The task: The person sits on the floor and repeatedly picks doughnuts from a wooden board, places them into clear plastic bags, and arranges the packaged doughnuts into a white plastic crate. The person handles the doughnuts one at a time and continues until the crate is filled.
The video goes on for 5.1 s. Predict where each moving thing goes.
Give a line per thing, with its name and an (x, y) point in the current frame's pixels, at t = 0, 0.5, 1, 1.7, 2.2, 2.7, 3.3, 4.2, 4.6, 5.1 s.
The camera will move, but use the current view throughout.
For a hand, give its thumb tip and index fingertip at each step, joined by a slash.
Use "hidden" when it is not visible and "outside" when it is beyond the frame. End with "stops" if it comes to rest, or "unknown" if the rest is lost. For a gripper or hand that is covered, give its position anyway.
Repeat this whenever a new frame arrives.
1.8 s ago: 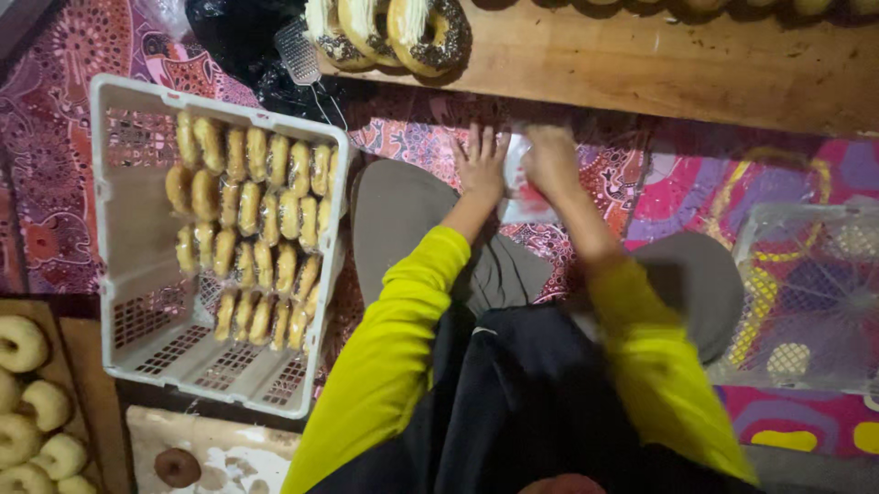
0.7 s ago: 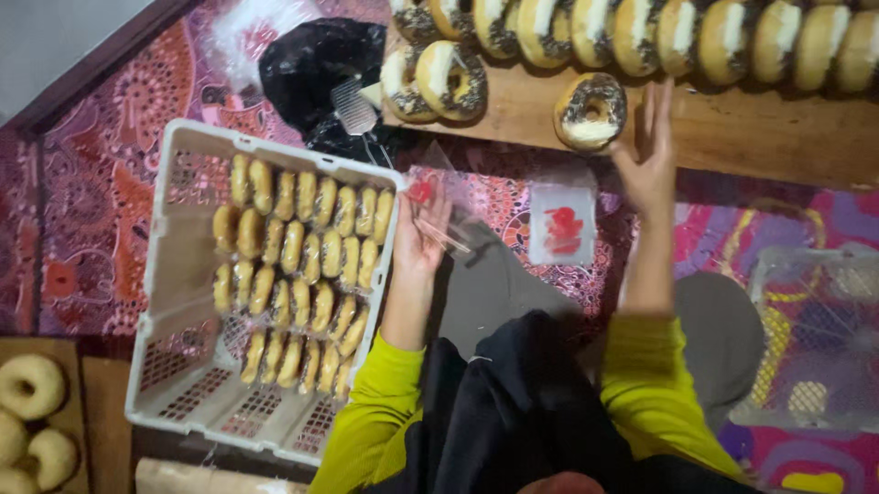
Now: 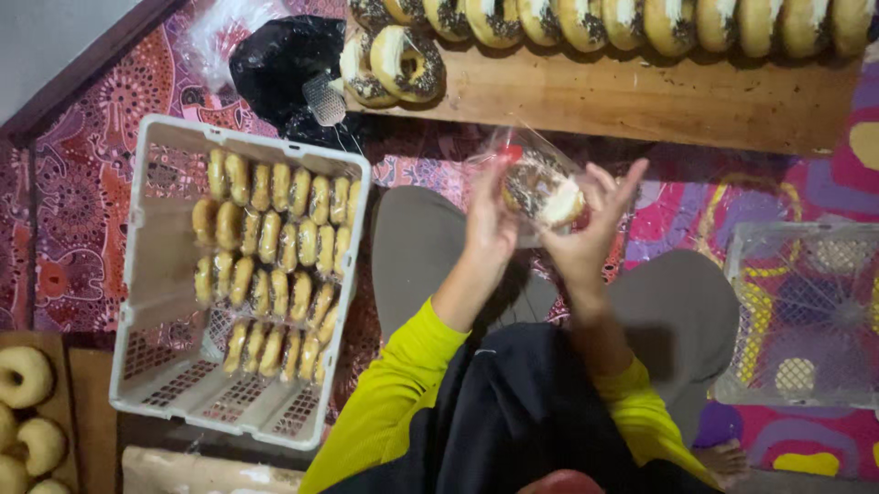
cream and chocolate sprinkle doughnut: (544, 192) (559, 209) (578, 312) (463, 242) (522, 220) (634, 195) stops
cream and chocolate sprinkle doughnut: (407, 63) (407, 63) (407, 63) (407, 63) (407, 63) (407, 63) (407, 63) (532, 164) (559, 219) (625, 280)
clear plastic bag with red logo: (525, 172) (557, 200) (586, 304) (463, 251) (522, 220) (634, 195) stops
clear plastic bag with red logo: hidden hidden (541, 205) (541, 205) (541, 205) (539, 225) (347, 201) (446, 173) (546, 207) (638, 298)
left hand: (486, 161)/(496, 152) (542, 197)/(538, 176) (552, 287)/(564, 270) (417, 246)/(417, 242) (479, 261)/(473, 226) (518, 238)/(500, 182) (307, 196)/(332, 176) (408, 169)/(441, 151) (517, 183)/(524, 174) (577, 246)/(579, 219)
right hand: (526, 216)/(647, 157) (575, 210)/(578, 190) (611, 260)/(615, 244) (489, 229)/(477, 231) (548, 220)/(553, 205) (516, 202)/(518, 195) (461, 153)/(469, 138) (524, 184)/(639, 138) (534, 237)/(646, 169) (625, 230)/(622, 221)

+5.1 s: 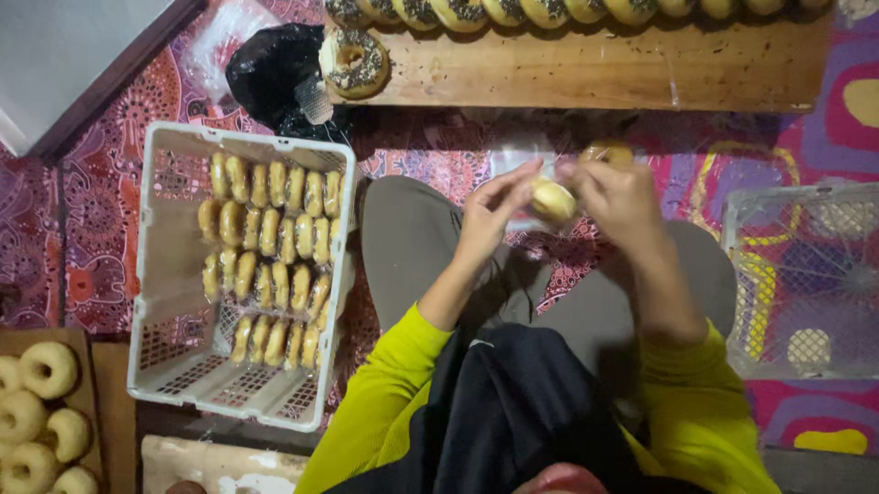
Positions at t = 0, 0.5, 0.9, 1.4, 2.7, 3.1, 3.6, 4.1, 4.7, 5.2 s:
cream and chocolate sprinkle doughnut: (551, 200) (575, 266) (506, 235) (436, 203) (631, 176) stops
cream and chocolate sprinkle doughnut: (354, 63) (354, 63) (354, 63) (354, 63) (354, 63) (354, 63) (360, 82) (460, 93) (478, 185) (501, 179)
clear plastic bag with red logo: (547, 200) (578, 271) (537, 305) (439, 215) (630, 176) stops
clear plastic bag with red logo: hidden (519, 179) (519, 179) hidden (524, 212) (520, 220) (332, 197) (400, 165) (452, 157) (461, 155)
left hand: (532, 198)/(534, 175) (552, 234)/(561, 233) (536, 293)/(548, 295) (420, 205)/(420, 194) (508, 213)/(490, 169) (510, 210)/(459, 179) (301, 201)/(318, 180) (370, 176)/(394, 153) (464, 163)/(454, 151) (455, 151)/(471, 136)
right hand: (567, 173)/(566, 166) (583, 240)/(573, 218) (554, 293)/(534, 241) (465, 174)/(457, 174) (509, 180)/(505, 168) (511, 221)/(503, 216) (365, 116)/(407, 44) (448, 115)/(534, 90) (472, 204)/(574, 144) (512, 216)/(587, 145)

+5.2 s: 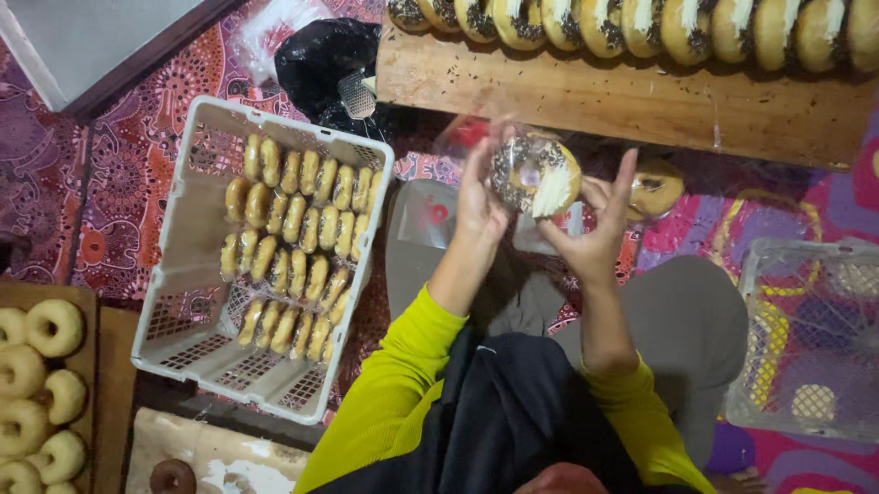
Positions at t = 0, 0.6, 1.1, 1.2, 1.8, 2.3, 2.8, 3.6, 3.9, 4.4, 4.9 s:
cream and chocolate sprinkle doughnut: (654, 187) (654, 187) (654, 187) (654, 187) (654, 187) (654, 187) (654, 187) (654, 187) (654, 187) (681, 180) (477, 277)
cream and chocolate sprinkle doughnut: (536, 176) (542, 189) (540, 170) (539, 160) (564, 261) (539, 326) (454, 237) (449, 278) (478, 272) (682, 169) (467, 268)
clear plastic bag with red logo: (654, 187) (654, 187) (654, 187) (654, 187) (654, 187) (654, 187) (654, 187) (654, 187) (654, 187) (681, 180) (478, 279)
clear plastic bag with red logo: (492, 151) (513, 161) (518, 154) (529, 152) (561, 247) (539, 326) (460, 251) (451, 281) (479, 275) (682, 169) (469, 270)
left hand: (485, 147)/(502, 134) (507, 152)/(526, 136) (513, 168)/(536, 160) (520, 163)/(540, 158) (546, 210)/(565, 216) (551, 310)/(563, 313) (435, 231)/(435, 220) (450, 315)/(418, 288) (465, 291)/(461, 275) (671, 148)/(656, 143) (467, 278)/(455, 235)
right hand: (538, 217)/(623, 152) (537, 225)/(572, 191) (537, 204)/(566, 173) (544, 199)/(568, 175) (580, 228)/(577, 207) (566, 326)/(548, 301) (484, 187)/(474, 194) (483, 272)/(486, 275) (505, 276)/(507, 260) (692, 172)/(702, 172) (610, 226)/(602, 211)

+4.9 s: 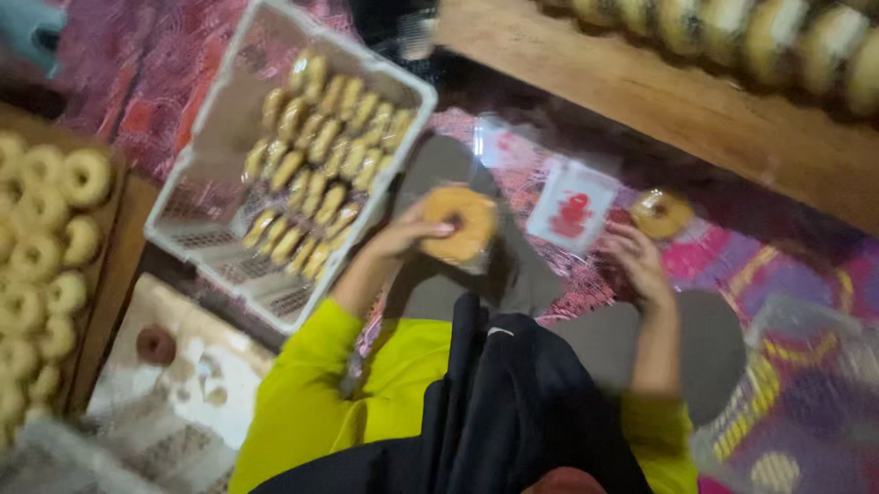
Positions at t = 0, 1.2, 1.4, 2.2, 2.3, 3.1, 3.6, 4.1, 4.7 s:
cream and chocolate sprinkle doughnut: (460, 233) (253, 195) stops
cream and chocolate sprinkle doughnut: (456, 222) (248, 184) stops
clear plastic bag with red logo: (460, 236) (253, 195) stops
clear plastic bag with red logo: (457, 225) (248, 184) stops
left hand: (451, 231)/(461, 188) (284, 173)/(278, 165) (288, 173)/(279, 160) (301, 185)/(291, 173) (300, 187)/(291, 177) (316, 205)/(313, 197) (350, 217)/(332, 207) (366, 244)/(354, 232) (364, 238)/(359, 228)
right hand: (613, 246)/(613, 230) (355, 170)/(357, 154) (294, 156)/(281, 127) (308, 158)/(289, 136) (305, 157)/(287, 139) (322, 157)/(321, 156) (341, 170)/(332, 157) (361, 206)/(358, 181) (366, 203)/(360, 179)

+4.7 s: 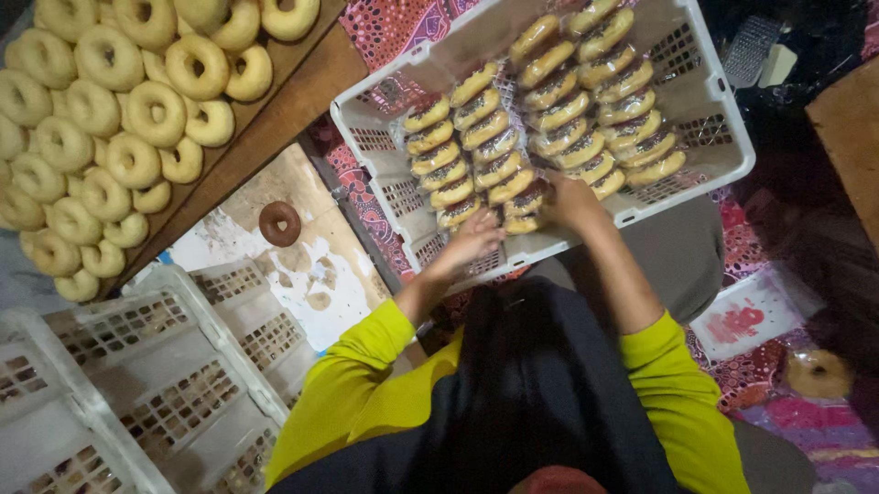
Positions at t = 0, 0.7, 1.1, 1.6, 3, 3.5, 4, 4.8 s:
cream and chocolate sprinkle doughnut: (817, 373) (817, 373) (817, 373) (817, 373) (817, 373) (817, 373) (800, 348) (719, 136)
clear plastic bag with red logo: (817, 373) (817, 373) (817, 373) (817, 373) (817, 373) (817, 373) (798, 346) (716, 139)
left hand: (501, 230)/(488, 206) (511, 208)/(480, 178) (499, 219)/(475, 193) (609, 236)/(616, 200) (547, 102)/(545, 27) (583, 128)/(602, 46) (674, 283)/(717, 242) (678, 108)/(674, 79)
right hand: (538, 209)/(542, 176) (516, 181)/(521, 161) (553, 205)/(557, 179) (711, 388)/(738, 383) (566, 125)/(589, 98) (586, 167)/(608, 134) (773, 341)/(823, 354) (710, 343)/(697, 324)

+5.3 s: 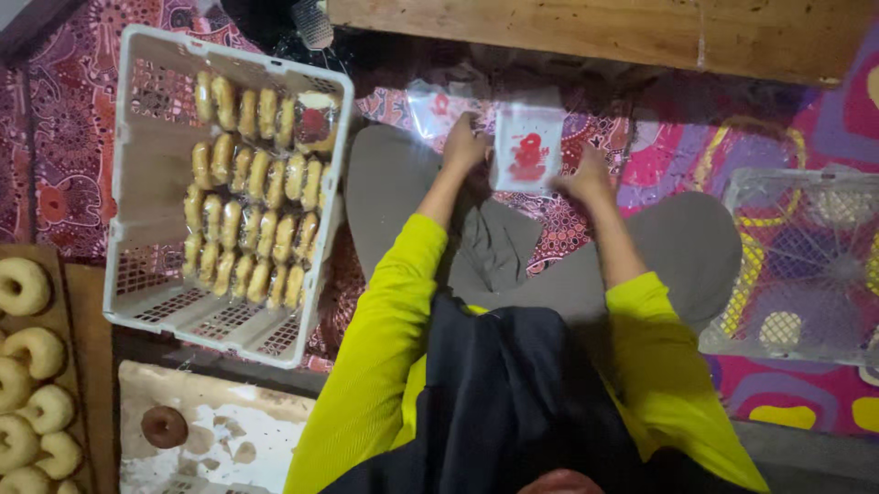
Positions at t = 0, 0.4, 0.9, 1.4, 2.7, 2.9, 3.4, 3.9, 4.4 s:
cream and chocolate sprinkle doughnut: hidden hidden hidden hidden outside outside outside outside (647, 159)
clear plastic bag with red logo: (437, 108) (460, 110) (522, 140) (539, 178) (620, 174) (630, 160) (484, 126) (541, 96) (574, 125)
left hand: (488, 128)/(479, 110) (515, 127)/(493, 93) (491, 120)/(500, 101) (519, 121)/(550, 128) (548, 127)/(581, 130) (533, 130)/(552, 133) (433, 113)/(461, 109) (476, 70)/(507, 60) (517, 98)/(544, 93)
right hand: (552, 183)/(584, 146) (541, 194)/(566, 151) (595, 166)/(592, 147) (518, 183)/(521, 162) (617, 190)/(603, 153) (661, 161)/(670, 116) outside (722, 1)/(849, 29) (574, 189)/(740, 157)

